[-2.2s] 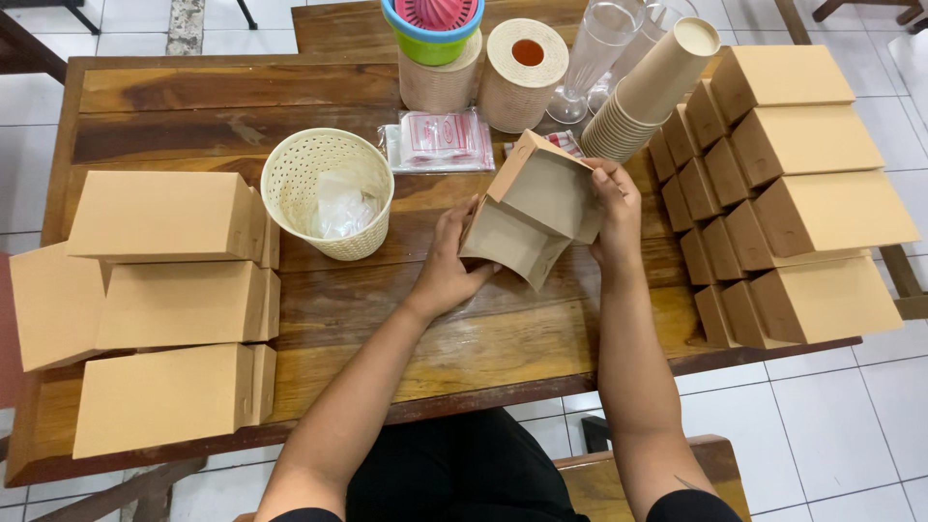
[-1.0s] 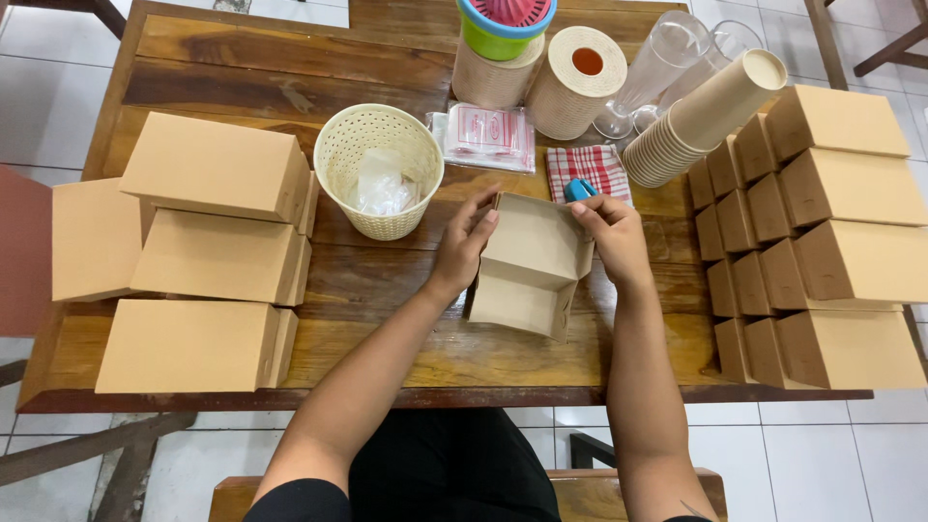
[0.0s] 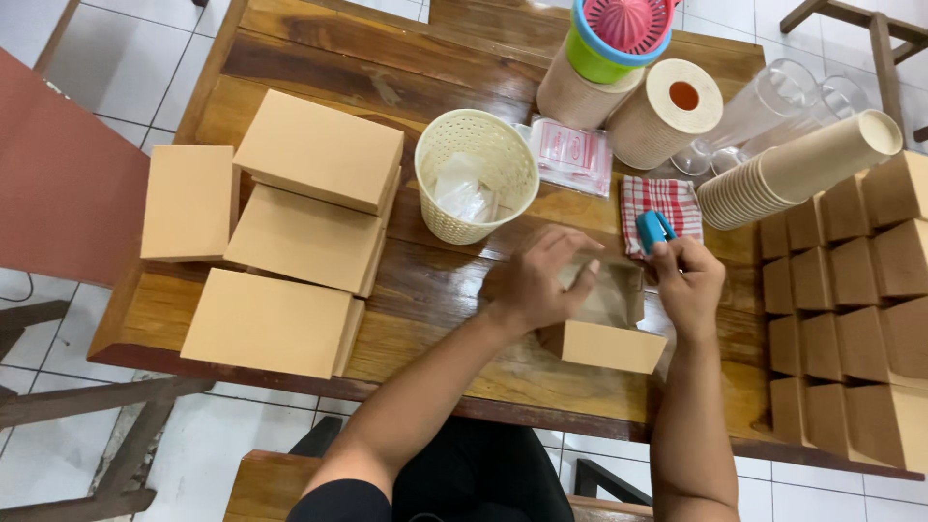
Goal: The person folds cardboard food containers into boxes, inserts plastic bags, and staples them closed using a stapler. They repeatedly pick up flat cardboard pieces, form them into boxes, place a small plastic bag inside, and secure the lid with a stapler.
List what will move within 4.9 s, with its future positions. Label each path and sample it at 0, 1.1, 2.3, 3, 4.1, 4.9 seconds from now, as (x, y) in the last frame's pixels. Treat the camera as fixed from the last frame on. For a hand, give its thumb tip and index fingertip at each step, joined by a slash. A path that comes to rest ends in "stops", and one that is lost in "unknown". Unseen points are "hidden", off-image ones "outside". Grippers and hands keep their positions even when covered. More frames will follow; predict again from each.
cream perforated plastic basket: (474, 174) (515, 209) (521, 214) (522, 214) (556, 226) (523, 211)
left hand: (592, 262)/(600, 252) (481, 241)/(465, 196) (487, 247)/(481, 198) (490, 246)/(488, 198) (500, 235)/(533, 213) (478, 226)/(500, 201)
right hand: (661, 238)/(654, 258) (516, 277)/(523, 272) (505, 207)/(495, 212) (515, 231)/(523, 237) (550, 309)/(533, 267) (571, 251)/(558, 197)

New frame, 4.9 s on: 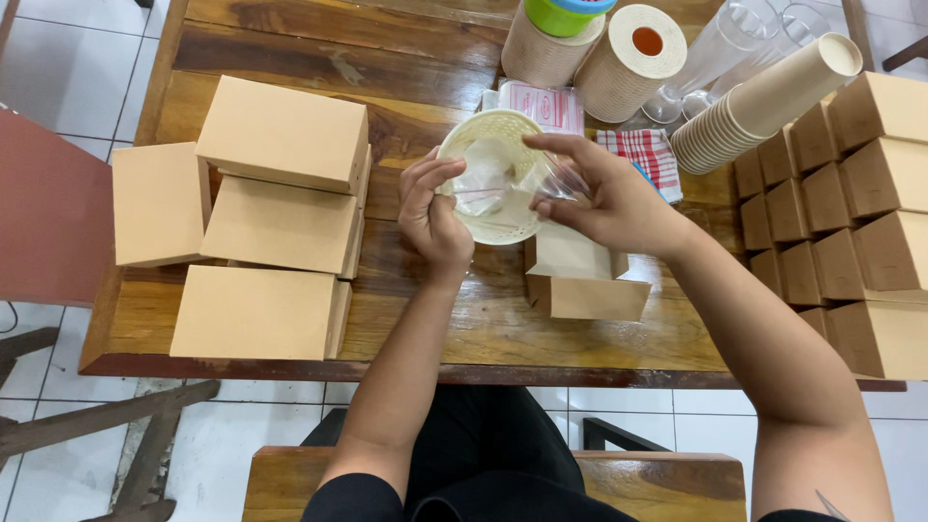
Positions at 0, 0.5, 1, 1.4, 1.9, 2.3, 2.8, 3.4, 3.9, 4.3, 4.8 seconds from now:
cream perforated plastic basket: (493, 177) (503, 179) (490, 170) (478, 164) (471, 150) (447, 139) (435, 141) stops
small clear zip bag: (558, 181) (485, 164) (483, 185) (481, 204) (561, 174) (581, 174) (586, 217) stops
left hand: (447, 195)/(465, 166) (458, 194)/(493, 182) (436, 188)/(467, 163) (427, 188)/(436, 145) (518, 196)/(513, 183) (502, 179)/(506, 179) (597, 212)/(592, 168) (584, 207)/(571, 181) (578, 193)/(568, 186) (586, 207)/(583, 193) (582, 204)/(582, 198)
right hand: (540, 207)/(520, 154) (518, 194)/(493, 193) (505, 247)/(514, 236) (510, 218)/(507, 215) (598, 139)/(591, 132) (615, 151)/(610, 145) (611, 188)/(604, 180) (613, 191)/(614, 183) (612, 196)/(619, 195) (604, 201)/(610, 178) (600, 201)/(601, 193)

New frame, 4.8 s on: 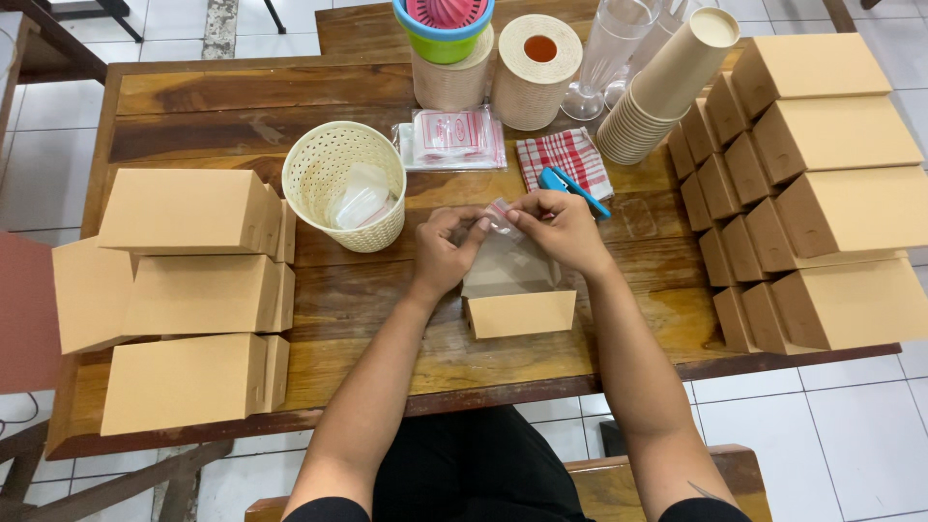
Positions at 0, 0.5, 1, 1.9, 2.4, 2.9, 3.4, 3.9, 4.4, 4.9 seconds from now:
kraft cardboard clamshell box: (516, 287) (516, 287) (516, 286) (525, 307) (497, 307) (507, 309) (513, 293) (505, 292) (520, 293) (519, 289)
small clear zip bag: (497, 232) (498, 233) (500, 233) (511, 250) (515, 260) (515, 274) (492, 267) (488, 281) (497, 271) (493, 270)
left hand: (488, 222)/(487, 215) (483, 218)/(485, 212) (482, 218)/(490, 211) (495, 266)/(500, 224) (480, 261)/(496, 229) (481, 247)/(481, 239) (485, 236)/(479, 221) (469, 227)/(476, 221) (495, 238)/(496, 230) (494, 238)/(490, 235)
right hand: (508, 214)/(509, 206) (510, 219)/(511, 211) (519, 224)/(518, 218) (531, 233)/(530, 229) (532, 250)/(531, 246) (526, 264)/(527, 258) (521, 246)/(517, 238) (515, 267)/(512, 261) (515, 245)/(514, 237) (519, 247)/(519, 238)

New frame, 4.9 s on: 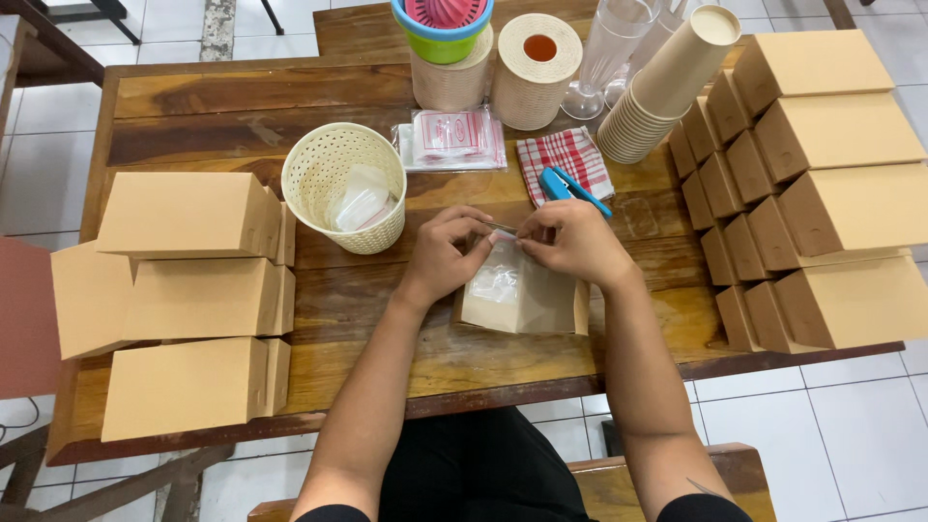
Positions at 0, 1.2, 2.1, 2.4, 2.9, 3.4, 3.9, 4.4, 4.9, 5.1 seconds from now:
kraft cardboard clamshell box: (522, 289) (518, 294) (521, 291) (514, 285) (510, 287) (508, 295) (506, 297) (505, 297) (507, 301) (510, 304)
small clear zip bag: (496, 270) (496, 274) (498, 274) (493, 268) (489, 272) (486, 284) (486, 284) (485, 285) (488, 299) (490, 298)
blue stapler: (574, 191) (574, 191) (562, 187) (569, 185) (541, 190) (514, 238) (508, 245) (506, 245) (502, 248) (497, 254)
left hand: (497, 237)/(493, 235) (489, 244)/(495, 229) (489, 244)/(495, 223) (485, 240)/(488, 219) (485, 243)/(492, 224) (482, 244)/(490, 225) (481, 243)/(489, 225) (482, 243)/(490, 221) (486, 268)/(495, 215) (486, 269)/(494, 232)
right hand: (522, 247)/(521, 238) (505, 243)/(518, 245) (549, 201)/(581, 166) (559, 186)/(577, 174) (524, 215)/(553, 176) (505, 270)/(505, 220) (503, 276)/(498, 229) (499, 269)/(496, 230) stops

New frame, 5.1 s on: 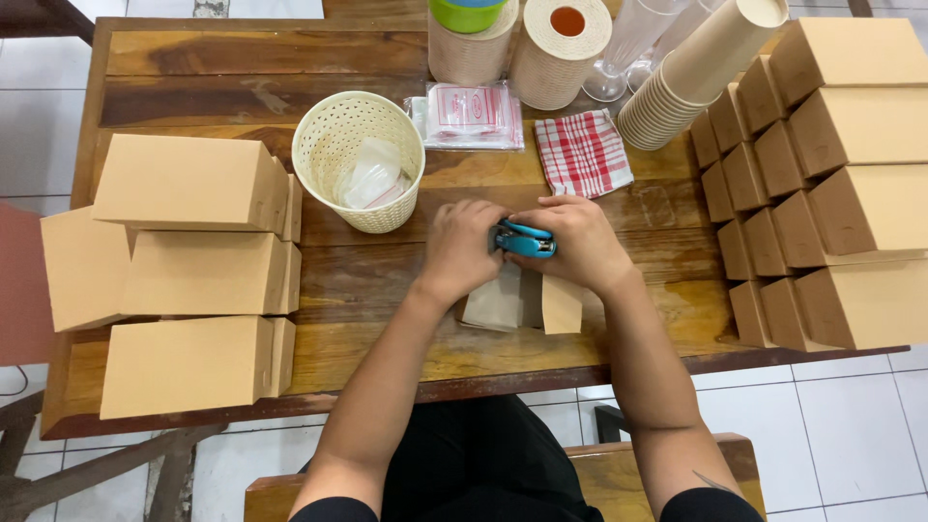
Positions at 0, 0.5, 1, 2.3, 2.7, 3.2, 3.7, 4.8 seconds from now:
kraft cardboard clamshell box: (523, 290) (517, 295) (519, 286) (521, 289) (524, 322) (522, 316) (532, 264) (527, 199)
small clear zip bag: (503, 283) (500, 284) (499, 273) (507, 259) (511, 286) (505, 282) hidden hidden
blue stapler: (523, 239) (522, 245) (526, 235) (589, 187) (603, 182) stops
left hand: (500, 253)/(510, 215) (498, 255)/(498, 234) (487, 232)/(499, 219) (492, 229)/(505, 226) (510, 259)/(513, 260) (506, 258)/(515, 241) (491, 198)/(483, 162) (470, 197)/(473, 154)
right hand: (514, 257)/(514, 220) (510, 257)/(509, 225) (513, 252)/(514, 220) (548, 203)/(559, 164) (524, 281)/(534, 259) (523, 267)/(529, 249) (557, 212)/(566, 205) (577, 188)/(581, 155)

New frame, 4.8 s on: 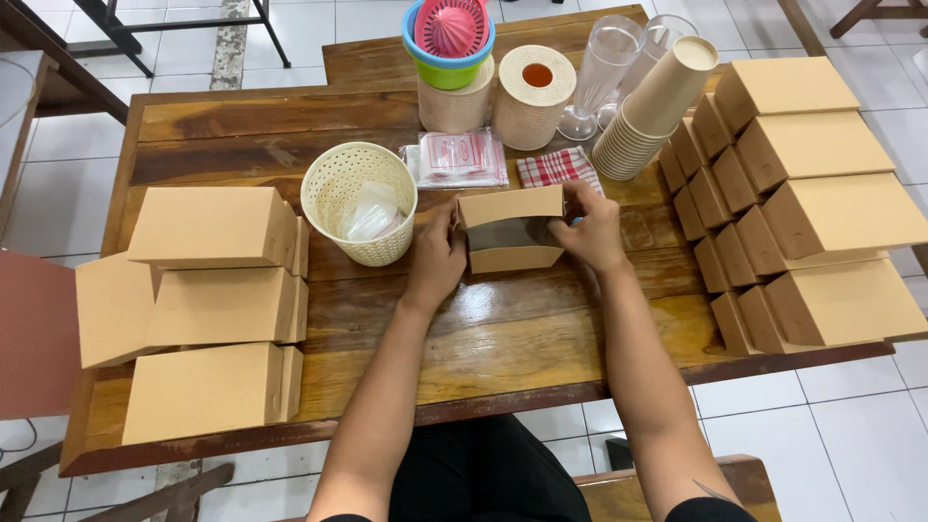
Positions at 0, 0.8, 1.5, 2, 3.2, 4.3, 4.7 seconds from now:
kraft cardboard clamshell box: (512, 229) (514, 225) (478, 210) (480, 199) (490, 199) (513, 268) (509, 272)
left hand: (461, 230)/(460, 192) (504, 255)/(459, 185) (464, 214)/(486, 209) (472, 218)/(484, 212) (510, 239)/(497, 208) (498, 235)/(492, 215) (496, 231)/(494, 223)
right hand: (558, 217)/(558, 188) (558, 216)/(555, 195) (494, 253)/(524, 217) (497, 251)/(523, 213) (511, 243)/(536, 220) (526, 225)/(504, 208) (521, 222)/(501, 208)

